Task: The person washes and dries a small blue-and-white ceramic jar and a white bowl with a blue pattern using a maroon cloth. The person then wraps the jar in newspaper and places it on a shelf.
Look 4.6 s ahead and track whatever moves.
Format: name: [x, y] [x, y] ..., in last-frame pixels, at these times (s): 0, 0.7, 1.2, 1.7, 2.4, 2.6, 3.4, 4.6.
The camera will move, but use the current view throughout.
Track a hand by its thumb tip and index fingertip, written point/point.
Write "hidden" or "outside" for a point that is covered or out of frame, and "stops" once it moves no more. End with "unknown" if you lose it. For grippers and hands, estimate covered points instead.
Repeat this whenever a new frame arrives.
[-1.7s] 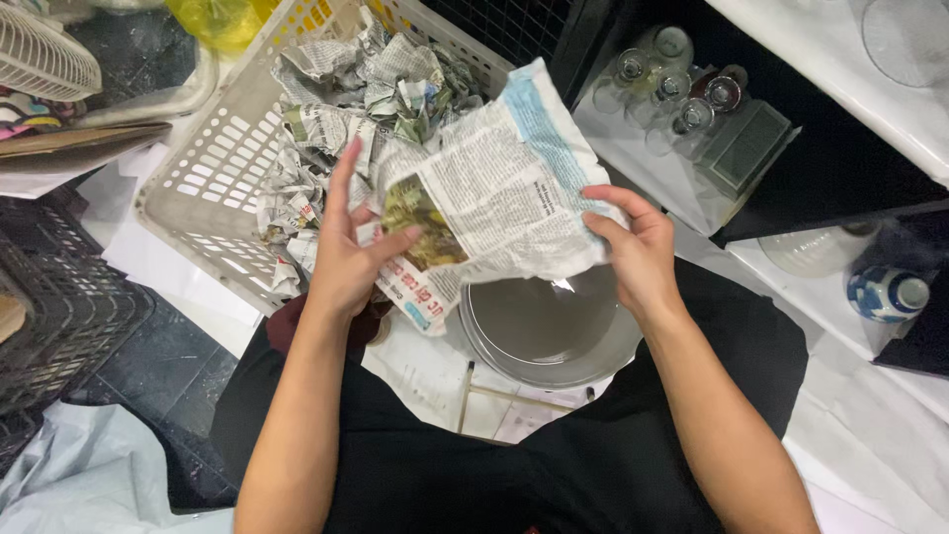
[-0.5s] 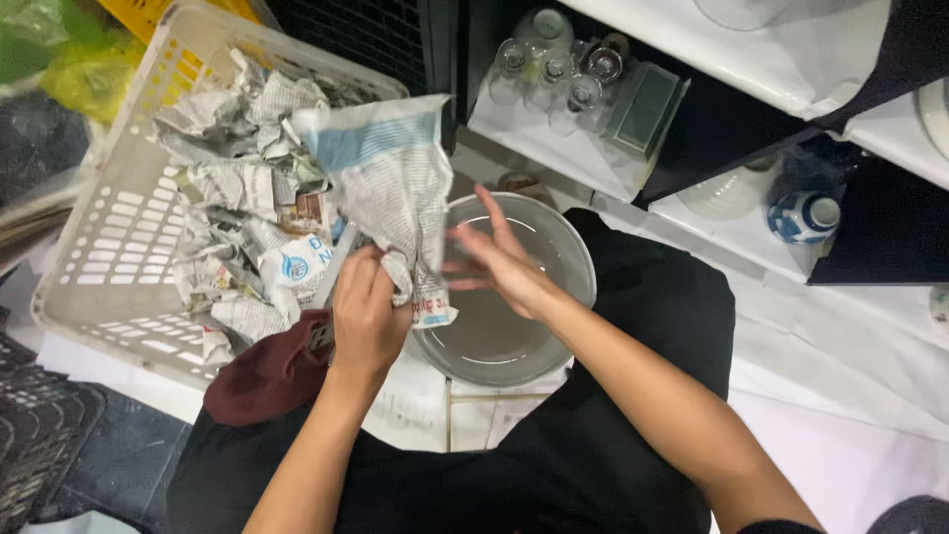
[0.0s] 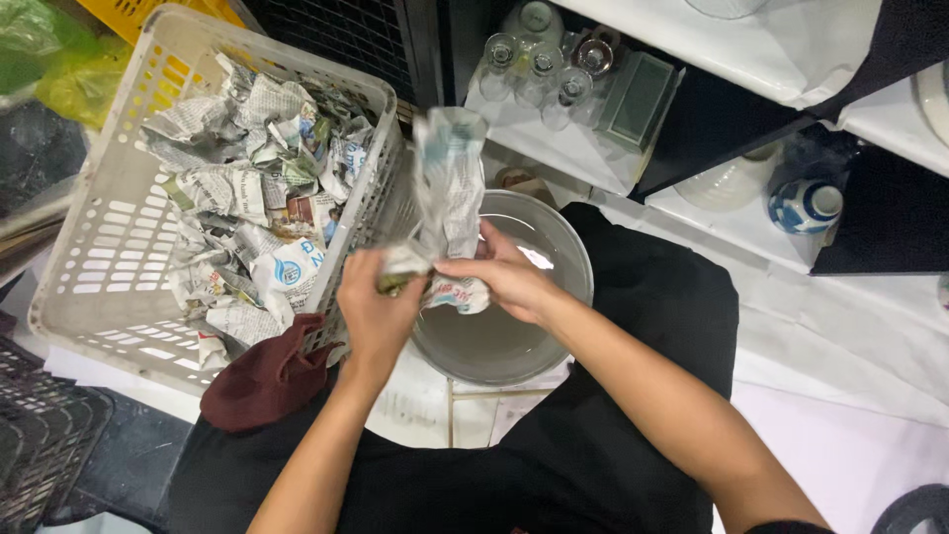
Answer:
newspaper sheet with blue stripe: [445, 215] [454, 252] [504, 293] [480, 295] [411, 222] [368, 241] [337, 251] [394, 240]
blue-and-white checkered ceramic jar: [804, 205] [804, 205] [809, 226] [801, 217] [506, 286] [445, 294] [373, 313] [430, 294]
left hand: [419, 272]/[400, 254] [448, 279]/[466, 275] [495, 315]/[521, 314] [462, 325]/[486, 316] [368, 274]/[423, 252] [317, 285]/[380, 250] [404, 290]/[421, 273] [426, 308]/[435, 275]
right hand: [446, 267]/[452, 222] [516, 333]/[517, 274] [774, 238]/[846, 215] [758, 228]/[840, 199] [515, 346]/[498, 234] [449, 353]/[439, 243] [386, 368]/[371, 258] [440, 346]/[429, 272]

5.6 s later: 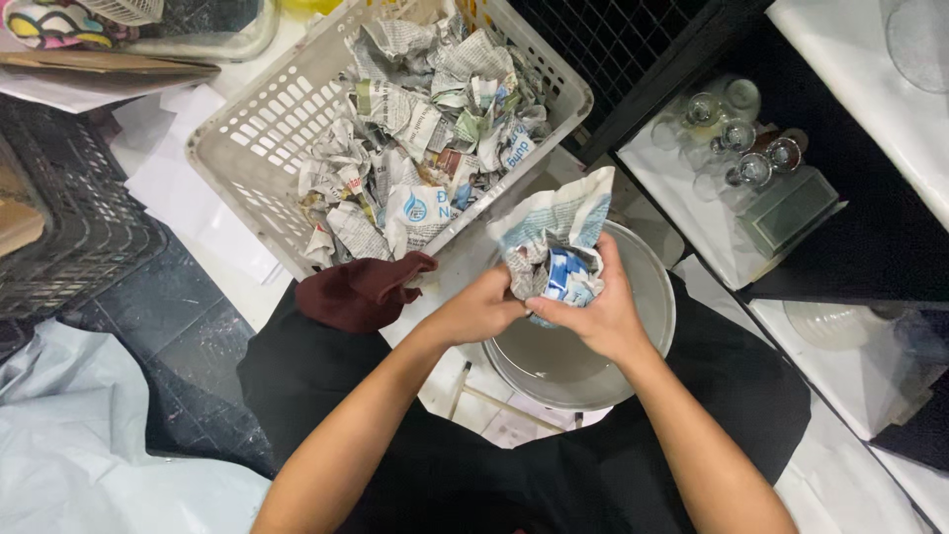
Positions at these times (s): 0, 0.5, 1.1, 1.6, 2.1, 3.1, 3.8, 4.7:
newspaper sheet with blue stripe: [556, 237] [561, 242] [553, 305] [545, 333] [547, 286] [543, 296] [549, 314] [271, 188]
left hand: [536, 304]/[553, 263] [537, 296]/[545, 282] [546, 313]/[564, 265] [517, 312]/[567, 283] [533, 285]/[543, 243] [525, 292]/[545, 257] [543, 294]/[566, 263] [257, 181]/[230, 161]
right hand: [535, 302]/[572, 230] [539, 312]/[562, 239] [530, 321]/[550, 262] [546, 291]/[541, 269] [549, 286]/[563, 245] [538, 301]/[533, 249] [555, 303]/[557, 240] [381, 259]/[350, 242]

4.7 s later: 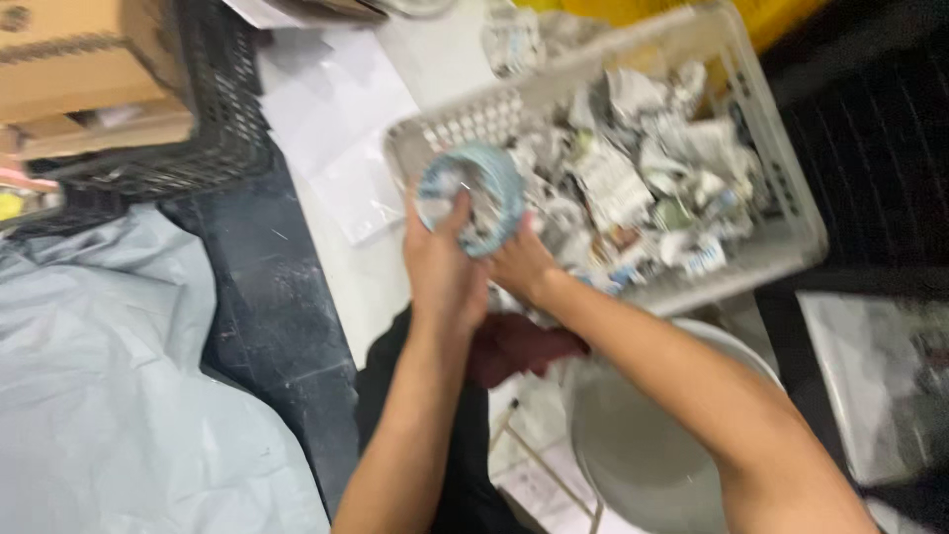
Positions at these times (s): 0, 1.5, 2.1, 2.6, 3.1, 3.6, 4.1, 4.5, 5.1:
newspaper sheet with blue stripe: [470, 197] [433, 164] [491, 257] [471, 266] [479, 267] [502, 290] [502, 290] hidden hidden
newspaper sheet with orange and yellow print: [611, 181] [611, 181] [611, 181] [611, 181] [611, 181] [611, 181] [611, 181] [611, 181] [609, 137]
crumpled grey newspaper piece: hidden hidden hidden [482, 183] [482, 183] [521, 215] [554, 257] [580, 310] [633, 478]
pile of crumpled newspaper: [630, 178] [597, 186] [612, 177] [662, 223] stops
left hand: [464, 189]/[443, 149] [415, 182]/[404, 138] [463, 254]/[503, 220] [451, 245]/[476, 226] [481, 238]/[497, 222] [487, 179]/[491, 169] [489, 153]/[491, 141] [488, 139]/[453, 113] [556, 174]/[558, 85]
right hand: [500, 274]/[476, 241] [521, 231]/[510, 168] [569, 208]/[549, 171] [590, 293]/[586, 264] [687, 484]/[686, 436] [664, 462]/[679, 404] [667, 460]/[683, 401] [678, 464]/[685, 413] [677, 451]/[681, 404]

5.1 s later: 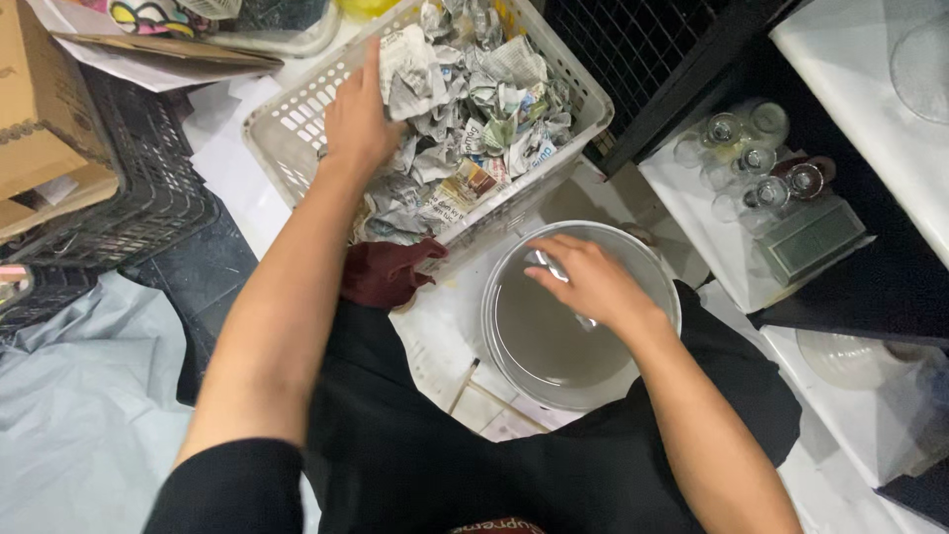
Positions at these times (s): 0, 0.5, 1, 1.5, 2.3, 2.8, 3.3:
newspaper sheet with orange and yellow print: [411, 74] [410, 77] [541, 223] [578, 169] [513, 174] [564, 154] [541, 197]
left hand: [396, 122]/[364, 52] [375, 92]/[384, 79] [486, 193]/[498, 201] [481, 187]/[491, 195] [476, 176]/[495, 187] [482, 189]/[487, 188] [515, 237]/[521, 232]
right hand: [531, 276]/[531, 247] [553, 250]/[560, 207] [567, 231]/[569, 213] [605, 201]/[612, 168] [554, 225]/[555, 197] [612, 189]/[611, 175] [565, 219]/[566, 202]

